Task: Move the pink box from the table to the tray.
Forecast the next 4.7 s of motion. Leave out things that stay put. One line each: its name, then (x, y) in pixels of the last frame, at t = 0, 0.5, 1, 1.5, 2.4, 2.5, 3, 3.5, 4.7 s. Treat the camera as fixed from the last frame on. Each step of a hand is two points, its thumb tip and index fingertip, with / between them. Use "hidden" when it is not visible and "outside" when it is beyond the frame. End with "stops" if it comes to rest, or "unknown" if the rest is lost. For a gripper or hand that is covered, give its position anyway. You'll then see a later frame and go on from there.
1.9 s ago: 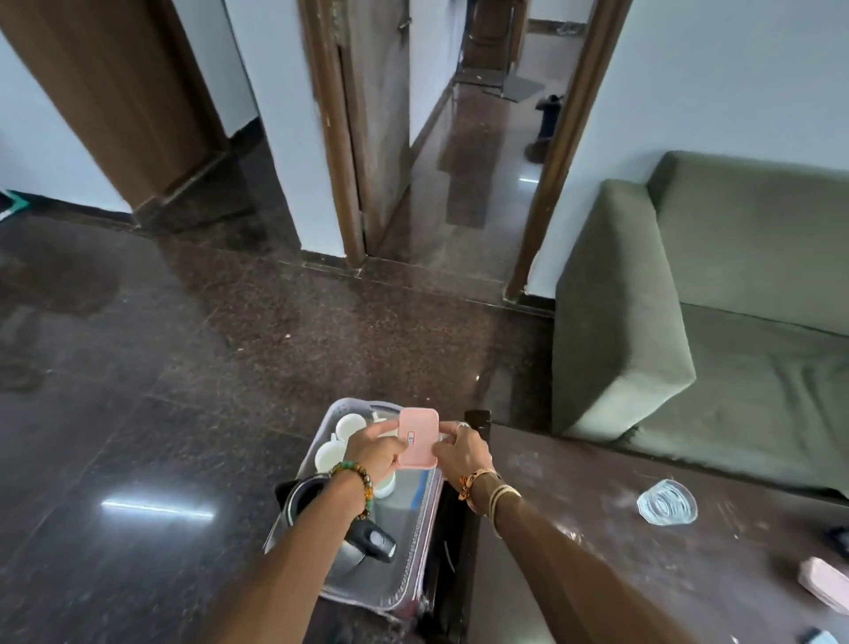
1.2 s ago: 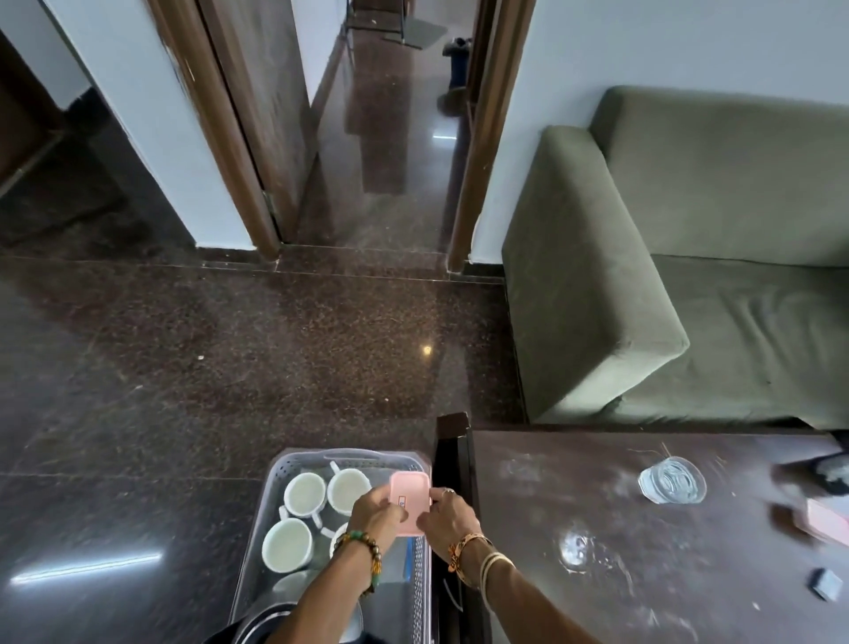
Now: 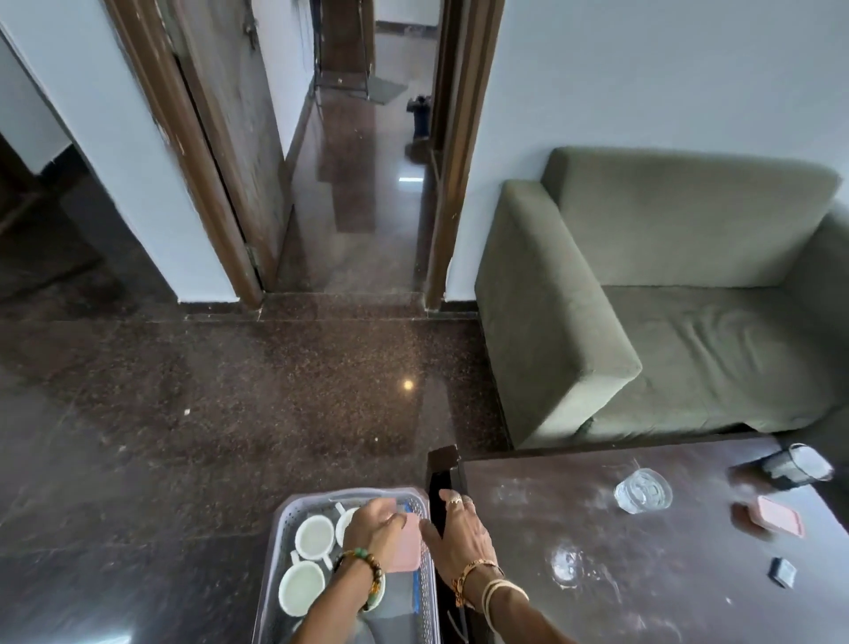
left hand: (404, 515)/(397, 504) (570, 438)/(559, 413) outside unknown
right hand: (423, 517)/(441, 488) (607, 524)/(654, 457) outside unknown

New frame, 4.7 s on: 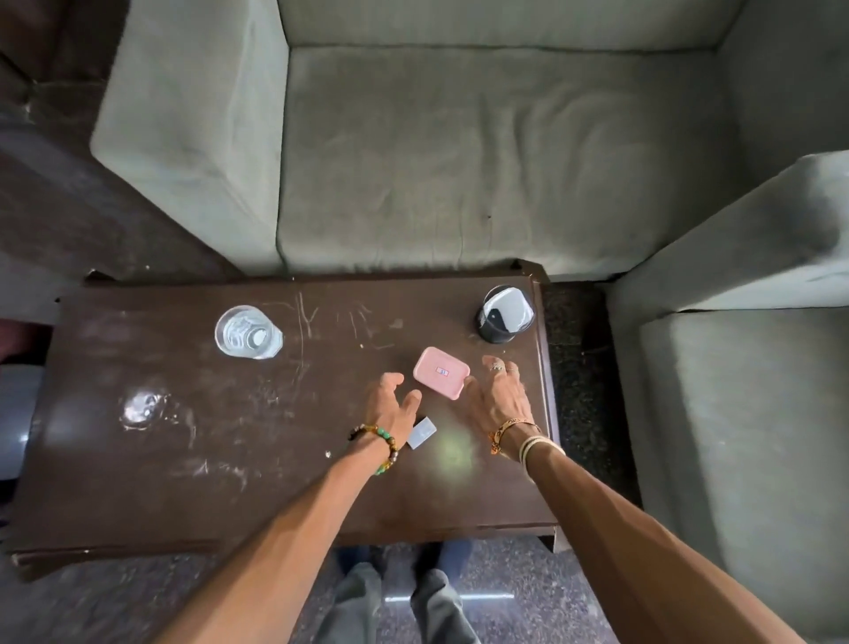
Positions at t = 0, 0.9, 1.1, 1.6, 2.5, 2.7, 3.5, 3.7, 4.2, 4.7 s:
pink lidded box: (442, 372) (425, 385) (407, 378) (114, 288) hidden hidden outside hidden outside outside
left hand: (415, 393)/(400, 381) (398, 386)/(400, 370) (380, 369)/(383, 351) (71, 306)/(62, 240) unknown
right hand: (470, 379)/(486, 359) (453, 389)/(440, 383) (433, 385)/(422, 378) (215, 308)/(195, 277) unknown

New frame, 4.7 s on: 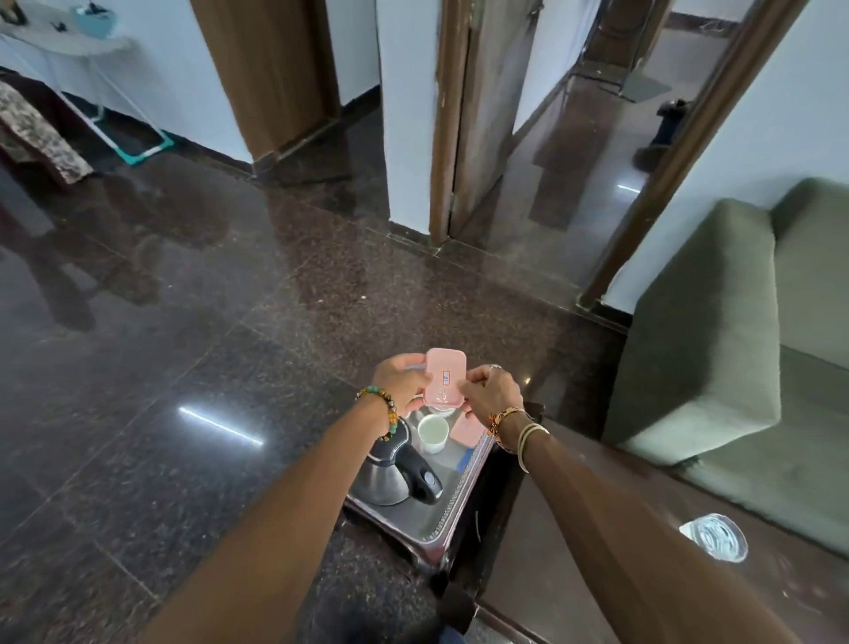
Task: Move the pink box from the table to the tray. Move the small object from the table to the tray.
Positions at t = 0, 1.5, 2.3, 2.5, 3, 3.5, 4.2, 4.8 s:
pink lidded box: (446, 377) (472, 420) stops
left hand: (431, 380)/(431, 360) (465, 408)/(466, 405) (611, 328)/(610, 308) (681, 362)/(688, 330) outside outside outside outside
right hand: (462, 387)/(461, 384) (479, 425)/(490, 421) (646, 365)/(696, 344) (719, 408)/(797, 394) outside unknown

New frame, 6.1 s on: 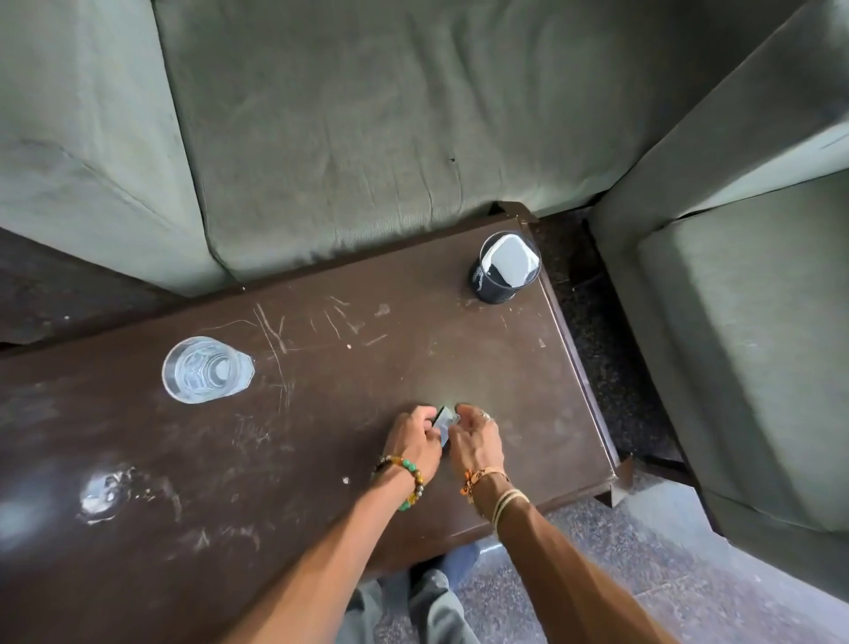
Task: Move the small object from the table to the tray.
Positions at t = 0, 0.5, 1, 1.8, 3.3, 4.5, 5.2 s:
small grey-white box: (444, 424) (420, 412) (126, 489) outside outside outside outside
left hand: (430, 426)/(434, 410) (397, 423)/(415, 405) (85, 541)/(121, 482) outside outside outside outside
right hand: (456, 435)/(451, 429) (434, 421)/(425, 398) (108, 541)/(72, 516) unknown

